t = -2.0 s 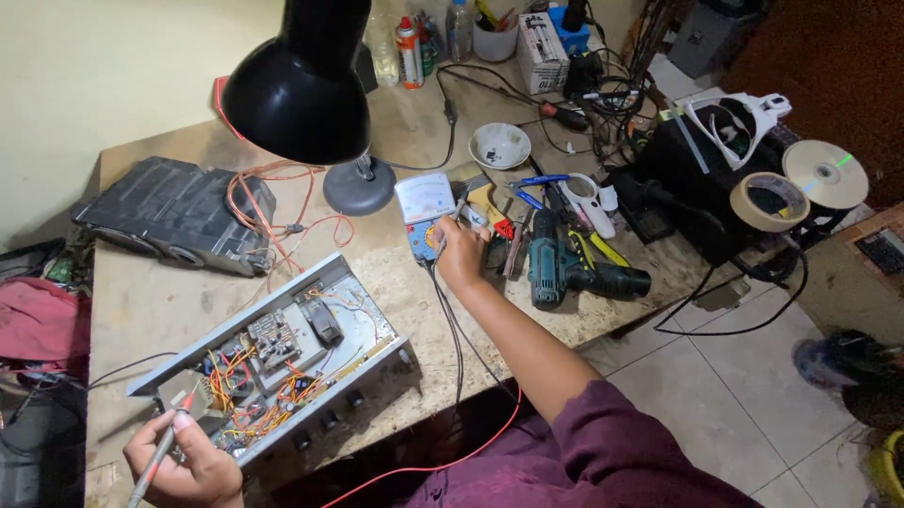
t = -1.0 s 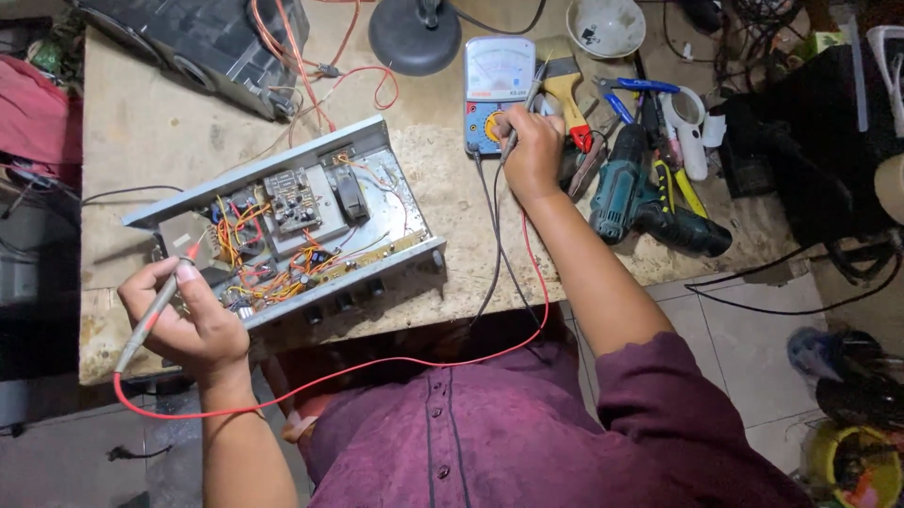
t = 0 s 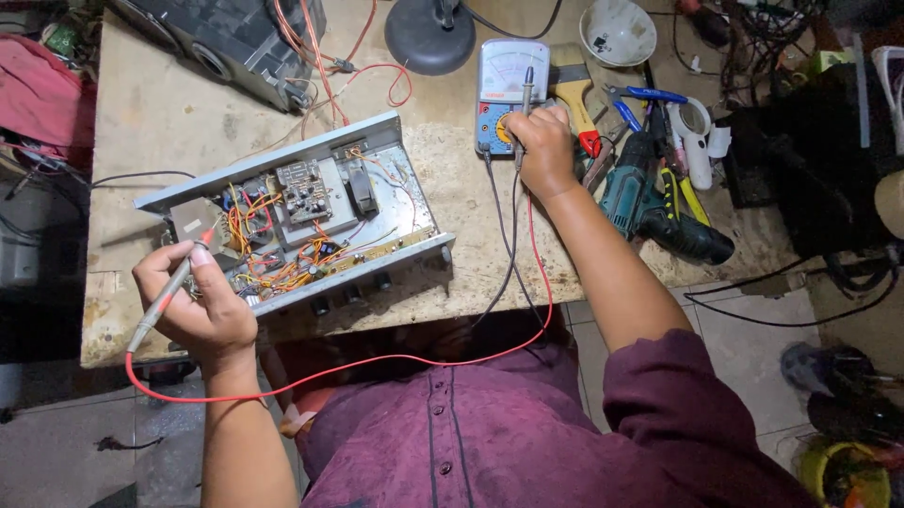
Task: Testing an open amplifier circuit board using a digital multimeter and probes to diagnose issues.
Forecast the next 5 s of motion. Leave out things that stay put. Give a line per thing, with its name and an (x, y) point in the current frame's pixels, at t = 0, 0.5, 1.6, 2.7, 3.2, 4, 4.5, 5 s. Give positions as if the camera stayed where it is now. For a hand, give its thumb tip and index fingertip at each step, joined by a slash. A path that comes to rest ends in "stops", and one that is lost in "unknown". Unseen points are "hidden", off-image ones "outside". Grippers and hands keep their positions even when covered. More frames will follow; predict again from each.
red-lead multimeter probe: (168, 292) (166, 292) (161, 293) (185, 278) (183, 279) (194, 283) (207, 281) (208, 289)
black-lead multimeter probe: (525, 113) (532, 111) (538, 123) (308, 245) (322, 247) (304, 247) (315, 249) (331, 283)
left hand: (194, 260)/(188, 249) (192, 258)/(186, 250) (185, 258)/(183, 250) (221, 244)/(218, 239) (223, 244)/(219, 240) (263, 227)/(240, 236) (278, 224)/(260, 235) (291, 235)/(260, 247)
right hand: (533, 131)/(507, 131) (513, 125)/(511, 135) (507, 131)/(519, 143) (290, 249)/(280, 233) (305, 248)/(296, 234) (322, 268)/(313, 262) (334, 269)/(321, 263) (500, 138)/(501, 133)

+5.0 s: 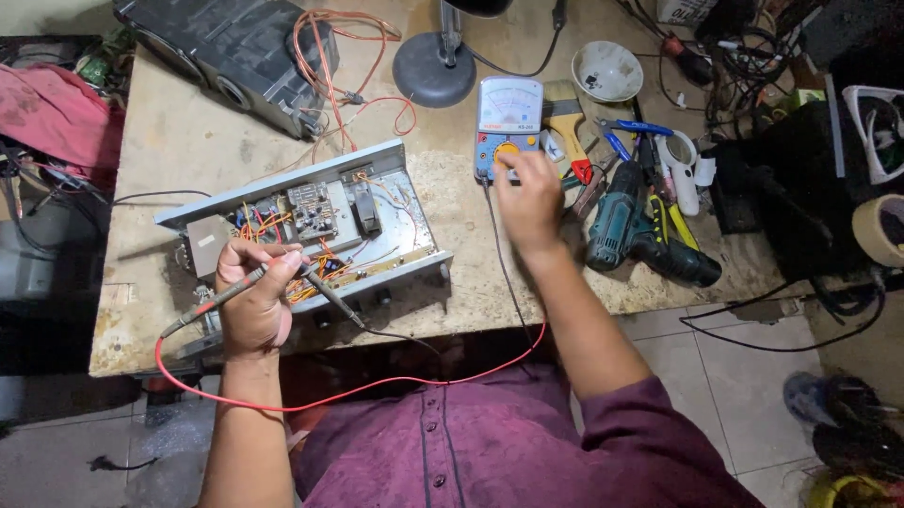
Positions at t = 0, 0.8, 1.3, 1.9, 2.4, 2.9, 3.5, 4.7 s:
red-lead multimeter probe: (216, 299) (219, 303) (214, 308) (212, 308) (212, 307) (212, 304) (197, 310) (182, 428)
black-lead multimeter probe: (332, 296) (329, 299) (326, 301) (325, 300) (326, 301) (324, 297) (313, 290) (360, 299)
left hand: (297, 250)/(267, 261) (298, 261)/(265, 267) (293, 260)/(261, 267) (292, 259)/(260, 267) (291, 259)/(261, 268) (289, 256)/(259, 266) (260, 250)/(239, 263) (206, 339)/(207, 339)
right hand: (494, 165)/(496, 160) (498, 158)/(501, 153) (502, 159)/(501, 159) (499, 157)/(502, 154) (500, 155)/(505, 151) (499, 155)/(503, 149) (497, 152)/(503, 150) (357, 321)/(349, 291)

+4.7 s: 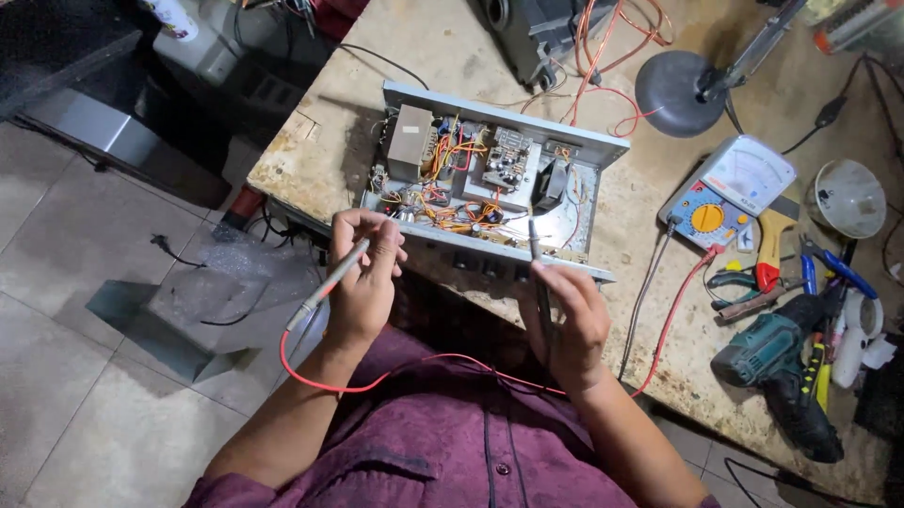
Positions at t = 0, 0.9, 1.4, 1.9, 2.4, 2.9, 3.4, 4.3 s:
red-lead multimeter probe: (328, 285) (371, 161) (395, 176) (414, 182) (420, 168) (423, 160) stops
black-lead multimeter probe: (538, 275) (515, 177) (520, 180) (520, 176) (515, 184) stops
left hand: (389, 224)/(383, 222) (436, 136)/(420, 137) (431, 146)/(425, 145) (445, 168)/(443, 160) (448, 163)/(442, 152) (446, 157)/(438, 145) (453, 156)/(447, 145) (452, 157)/(445, 148)
right hand: (517, 290)/(537, 264) (506, 172)/(505, 164) (512, 178)/(508, 168) (512, 178)/(509, 166) (502, 185)/(499, 174) stops

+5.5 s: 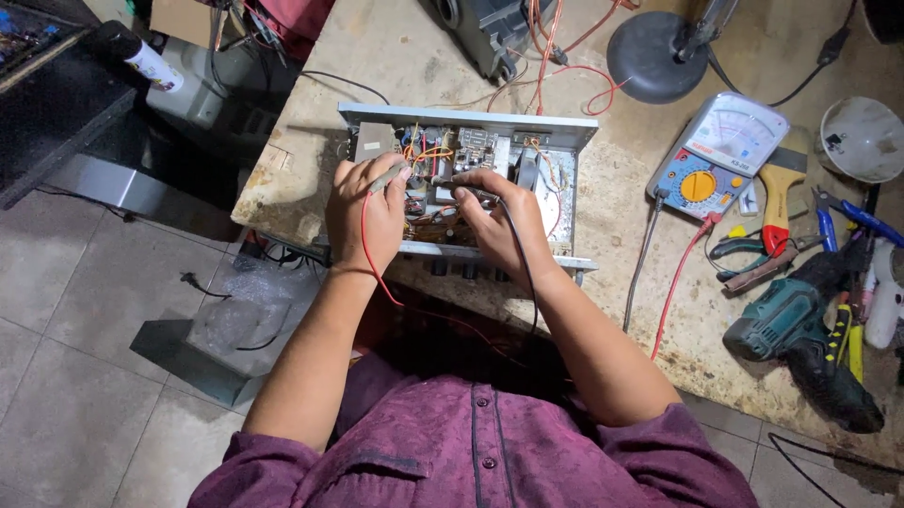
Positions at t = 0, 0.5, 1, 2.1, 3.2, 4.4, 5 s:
black-lead multimeter probe: (470, 189) (473, 192) (471, 192) (719, 191) (482, 193) (456, 194) (460, 200)
right hand: (456, 193)/(453, 180) (460, 191)/(458, 175) (460, 190)/(456, 176) (710, 189)/(719, 187) (473, 196)/(471, 172) (448, 199)/(447, 183) (453, 204)/(452, 189)

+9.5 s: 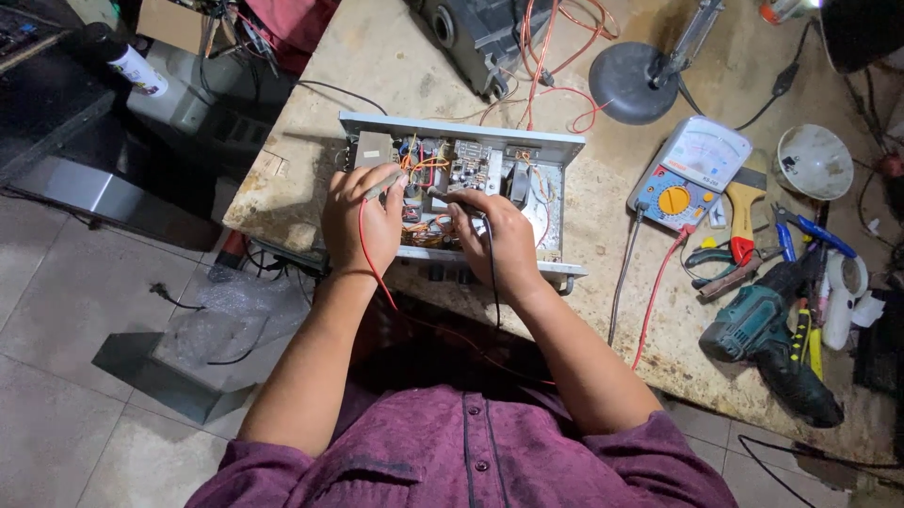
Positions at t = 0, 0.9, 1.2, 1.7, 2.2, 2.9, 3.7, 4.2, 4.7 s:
red-lead multimeter probe: (384, 183) (367, 186) (365, 178) (374, 155) (391, 128) (394, 125) (386, 123) (384, 124) (379, 173)
black-lead multimeter probe: (459, 203) (453, 185) (450, 183) (449, 187) (450, 188) (451, 188) (451, 185) (454, 185) (459, 184)
left hand: (401, 185)/(399, 170) (394, 173)/(390, 163) (391, 169)/(385, 159) (397, 152)/(390, 141) (407, 135)/(398, 134) (410, 131)/(401, 136) (403, 136)/(396, 134) (406, 132)/(397, 128) (407, 179)/(396, 179)
right hand: (452, 209)/(451, 199) (446, 187)/(444, 177) (443, 188)/(440, 177) (443, 191)/(439, 180) (444, 192)/(440, 181) (444, 193)/(440, 181) (446, 192)/(443, 175) (442, 195)/(441, 179) (450, 186)/(442, 176)

